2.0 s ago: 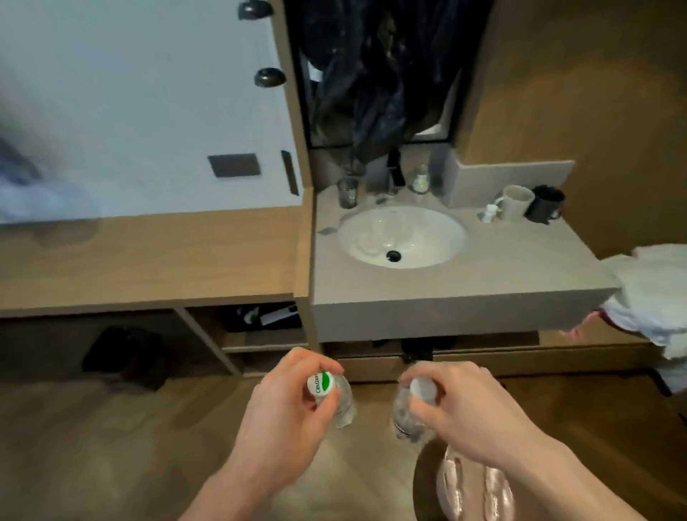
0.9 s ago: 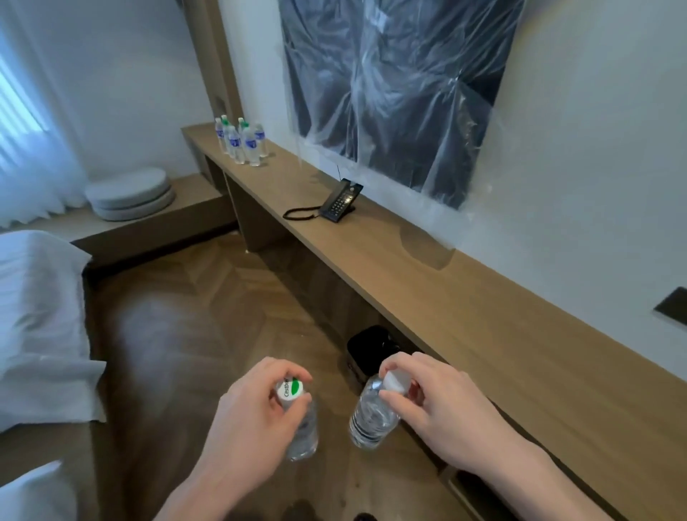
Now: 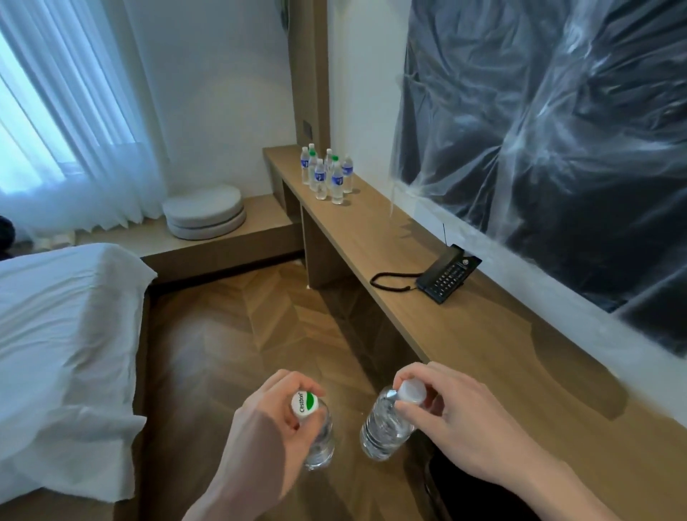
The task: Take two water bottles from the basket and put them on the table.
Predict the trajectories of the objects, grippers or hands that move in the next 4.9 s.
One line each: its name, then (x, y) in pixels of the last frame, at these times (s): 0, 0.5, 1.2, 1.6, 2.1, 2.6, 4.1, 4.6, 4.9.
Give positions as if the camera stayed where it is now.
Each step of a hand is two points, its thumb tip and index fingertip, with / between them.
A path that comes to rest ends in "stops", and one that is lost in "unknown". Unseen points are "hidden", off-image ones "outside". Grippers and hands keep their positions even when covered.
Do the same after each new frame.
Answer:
clear bottle with green-and-white cap: (315, 433) (294, 320) (293, 223) (287, 198) (308, 186) (335, 186) stops
clear unlabeled bottle with white cap: (389, 423) (356, 316) (336, 219) (324, 202) (335, 192) (353, 187) stops
left hand: (323, 416)/(322, 407) (295, 285)/(297, 277) (295, 192)/(295, 185) (288, 173)/(288, 169) (311, 164)/(312, 160) (335, 169)/(337, 166) (316, 159)/(325, 152) (309, 162)/(324, 157) (308, 165)/(334, 172)
right hand: (395, 403)/(398, 391) (349, 285)/(352, 281) (332, 194)/(332, 191) (319, 179)/(320, 178) (330, 171)/(332, 169) (350, 170)/(351, 167) (339, 156)/(348, 157) (317, 166)/(334, 177) (302, 176)/(325, 196)

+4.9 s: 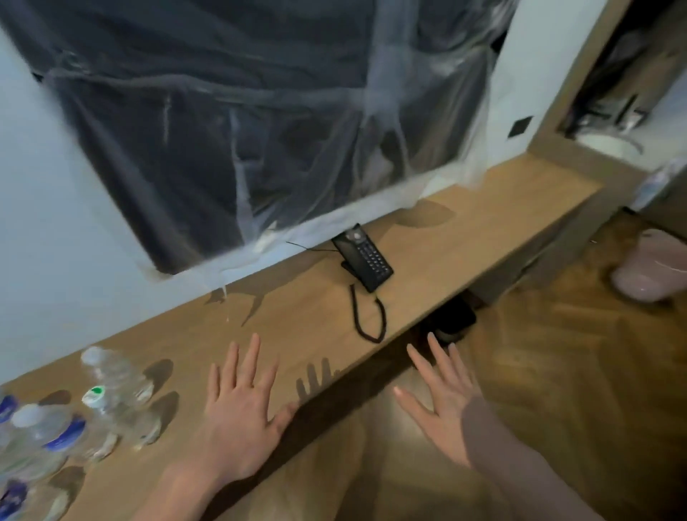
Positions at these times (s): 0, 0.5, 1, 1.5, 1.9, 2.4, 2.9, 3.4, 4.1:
left hand: (299, 396)/(283, 341) (572, 362)/(542, 311) (672, 298)/(653, 262) outside outside outside outside outside outside
right hand: (398, 381)/(408, 341) outside outside outside outside outside outside outside outside

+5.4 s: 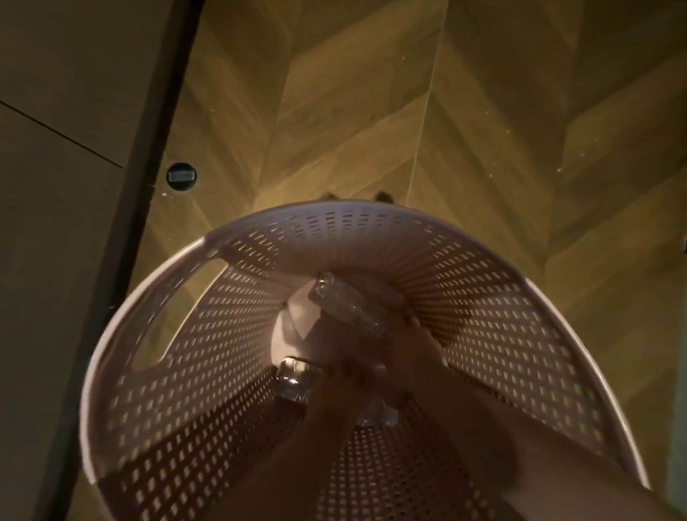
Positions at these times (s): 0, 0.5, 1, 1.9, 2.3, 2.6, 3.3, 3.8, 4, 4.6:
clear unlabeled bottle with white cap: (327, 389) (301, 416) outside hidden hidden hidden hidden hidden hidden hidden
clear unlabeled bottle with white cap: (352, 306) (368, 329) outside hidden hidden hidden hidden hidden hidden hidden
left hand: (339, 440)/(346, 415) (328, 422)/(338, 397) outside unknown
right hand: (367, 349)/(390, 310) (391, 369)/(411, 335) outside unknown

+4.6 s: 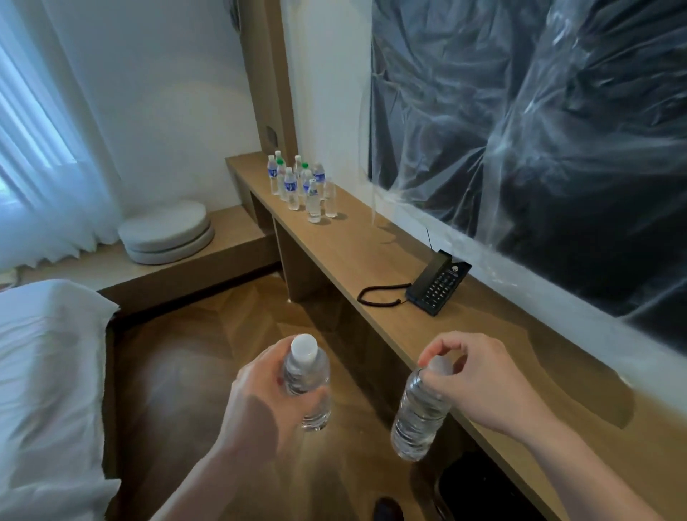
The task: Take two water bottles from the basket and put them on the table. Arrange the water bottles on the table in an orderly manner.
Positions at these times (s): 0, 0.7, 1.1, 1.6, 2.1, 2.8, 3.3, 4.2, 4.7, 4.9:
clear unlabeled bottle with white cap: (308, 384) (298, 243) (285, 218) (286, 203) (313, 202) stops
clear unlabeled bottle with white cap: (421, 413) (363, 254) (341, 237) (327, 219) (340, 211) stops
left hand: (334, 395)/(315, 348) (310, 244)/(302, 222) (294, 217)/(288, 199) (289, 202)/(290, 190) (316, 201)/(318, 190) (319, 203)/(323, 196) (271, 165)/(274, 158) (273, 137)/(272, 139) (283, 153)/(280, 153) (287, 147)/(287, 148)
right hand: (421, 378)/(420, 368) (352, 223)/(355, 218) (331, 204)/(333, 201) (319, 191)/(321, 189) (332, 188)/(333, 185) (332, 189)/(333, 184) (294, 158)/(295, 150) (291, 149)/(293, 143) (296, 163)/(296, 157) (299, 163)/(299, 160)

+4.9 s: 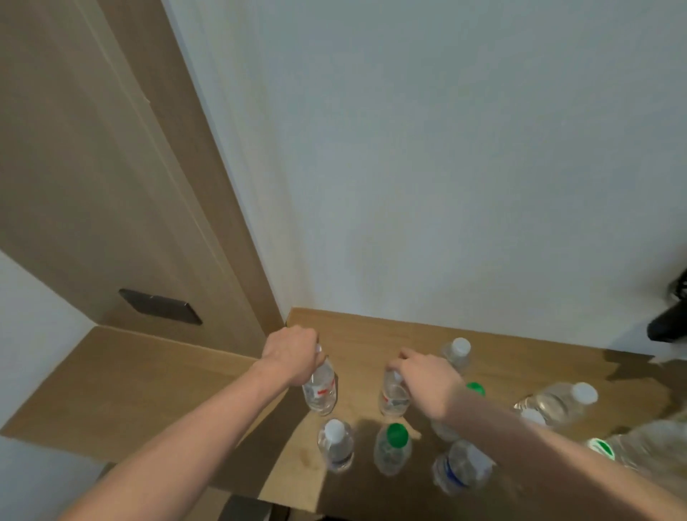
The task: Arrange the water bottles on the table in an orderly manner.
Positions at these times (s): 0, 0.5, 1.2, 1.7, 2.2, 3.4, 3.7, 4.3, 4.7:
red-label water bottle: (320, 385) (333, 317) (327, 306) (329, 309) (327, 307) (328, 302) (322, 294) stops
red-label water bottle: (395, 391) (395, 377) (359, 308) (347, 305) (347, 305) (346, 301) (355, 307) stops
left hand: (322, 348)/(309, 345) (327, 289)/(328, 280) (323, 278)/(323, 271) (326, 279)/(326, 269) (324, 278)/(324, 269) (319, 280)/(320, 262) (323, 314)/(331, 296) (393, 408)/(393, 379) (414, 439)/(410, 411)
right hand: (420, 380)/(387, 361) (406, 359)/(394, 344) (364, 291)/(355, 283) (347, 285)/(343, 275) (360, 285)/(340, 283) (344, 282)/(343, 270) (367, 308)/(361, 292) (495, 483)/(482, 457) (568, 489)/(548, 449)

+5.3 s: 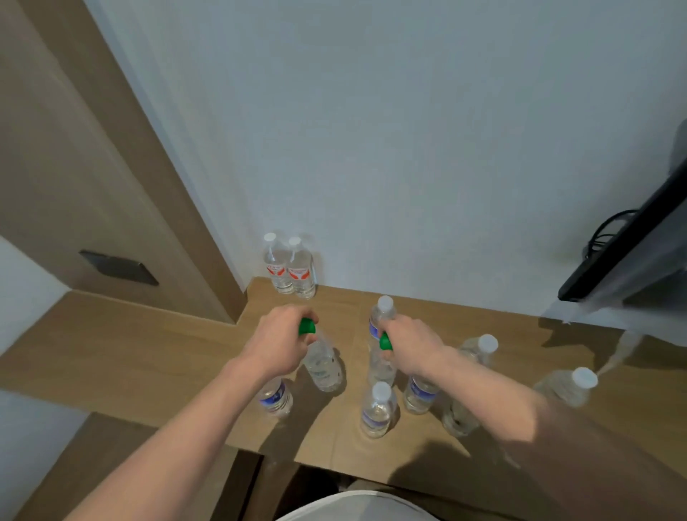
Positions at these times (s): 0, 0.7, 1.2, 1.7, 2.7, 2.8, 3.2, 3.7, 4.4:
green-capped water bottle: (320, 358) (322, 282) (325, 277) (325, 273) stops
green-capped water bottle: (382, 362) (349, 306) (351, 278) (349, 277) (348, 266) stops
blue-label water bottle: (382, 318) (382, 318) (382, 318) (382, 318) (382, 318) (382, 318) (383, 330) (381, 296) (381, 280)
blue-label water bottle: (421, 392) (421, 392) (421, 392) (421, 392) (421, 392) (421, 392) (422, 385) (423, 322) (406, 288)
left hand: (315, 332)/(316, 318) (318, 257)/(322, 247) (319, 250)/(323, 242) (317, 253)/(322, 237) (362, 310)/(362, 285) (379, 302)/(381, 272) (391, 309)/(381, 294) (385, 272)/(381, 260) (383, 257)/(382, 246)
right hand: (384, 349)/(383, 334) (339, 276)/(350, 267) (343, 252)/(353, 246) (340, 252)/(349, 245) (435, 360)/(437, 341) (436, 370)/(441, 349) (421, 370)/(434, 364) (421, 295)/(430, 287) (407, 259)/(415, 253)

